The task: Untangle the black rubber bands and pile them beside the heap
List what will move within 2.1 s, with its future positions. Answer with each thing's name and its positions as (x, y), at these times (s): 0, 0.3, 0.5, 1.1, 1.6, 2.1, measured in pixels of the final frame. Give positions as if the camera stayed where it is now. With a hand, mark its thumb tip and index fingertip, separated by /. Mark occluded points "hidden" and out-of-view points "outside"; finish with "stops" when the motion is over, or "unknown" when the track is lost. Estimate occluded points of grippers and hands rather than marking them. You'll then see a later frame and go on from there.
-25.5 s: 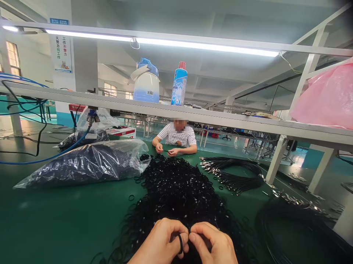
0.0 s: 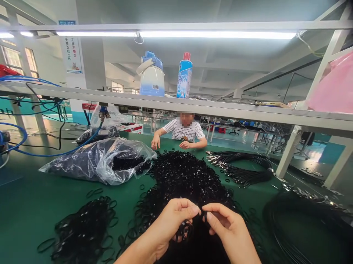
tangled clump of black rubber bands: (192, 223) (195, 227) (194, 224) (202, 217) (194, 227) (185, 216)
left hand: (199, 207)/(196, 217) (203, 209)/(197, 222) (200, 204)/(195, 217) (204, 215)/(201, 219) (203, 211)/(199, 221) (190, 197)/(185, 208)
right hand: (206, 214)/(203, 209) (206, 217)/(203, 213) (208, 213)/(206, 211) (206, 217)/(205, 214) (208, 221)/(203, 218) (215, 215)/(211, 210)

